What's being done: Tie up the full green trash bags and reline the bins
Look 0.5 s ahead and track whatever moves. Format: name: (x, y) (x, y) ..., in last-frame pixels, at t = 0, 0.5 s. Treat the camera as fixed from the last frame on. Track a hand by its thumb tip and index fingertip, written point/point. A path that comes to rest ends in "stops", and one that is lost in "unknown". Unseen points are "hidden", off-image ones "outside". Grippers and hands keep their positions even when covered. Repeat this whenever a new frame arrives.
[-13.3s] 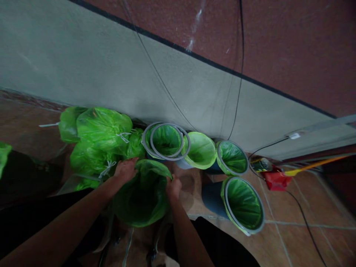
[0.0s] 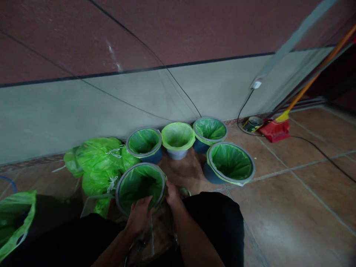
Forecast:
left hand: (149, 209)/(152, 199) (142, 214)/(145, 217)

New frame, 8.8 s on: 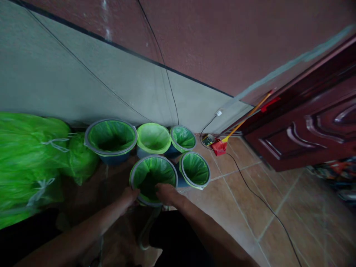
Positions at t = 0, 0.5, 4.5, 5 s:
round plastic bin: (154, 182) (161, 176) (163, 181) (163, 181)
grey bin rim ring: (154, 180) (161, 174) (163, 178) (163, 178)
empty green bin liner: (154, 177) (162, 172) (164, 178) (164, 178)
right hand: (158, 195)/(156, 191) (161, 198)/(161, 193) (125, 210)/(122, 215) (125, 221)/(121, 206)

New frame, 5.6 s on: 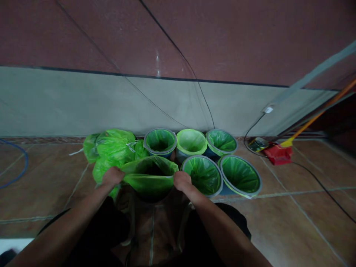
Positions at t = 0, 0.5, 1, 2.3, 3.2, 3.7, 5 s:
left hand: (123, 177)/(121, 177) (123, 167)/(123, 164) (132, 164)/(135, 165) (148, 190)/(151, 186) (153, 174)/(161, 170) (147, 163)/(147, 164) (140, 155)/(136, 146)
right hand: (176, 181)/(175, 182) (176, 177)/(179, 177) (177, 172)/(175, 167) (171, 172)/(172, 172) (161, 175)/(156, 176) (165, 169)/(160, 169) (170, 172)/(173, 169)

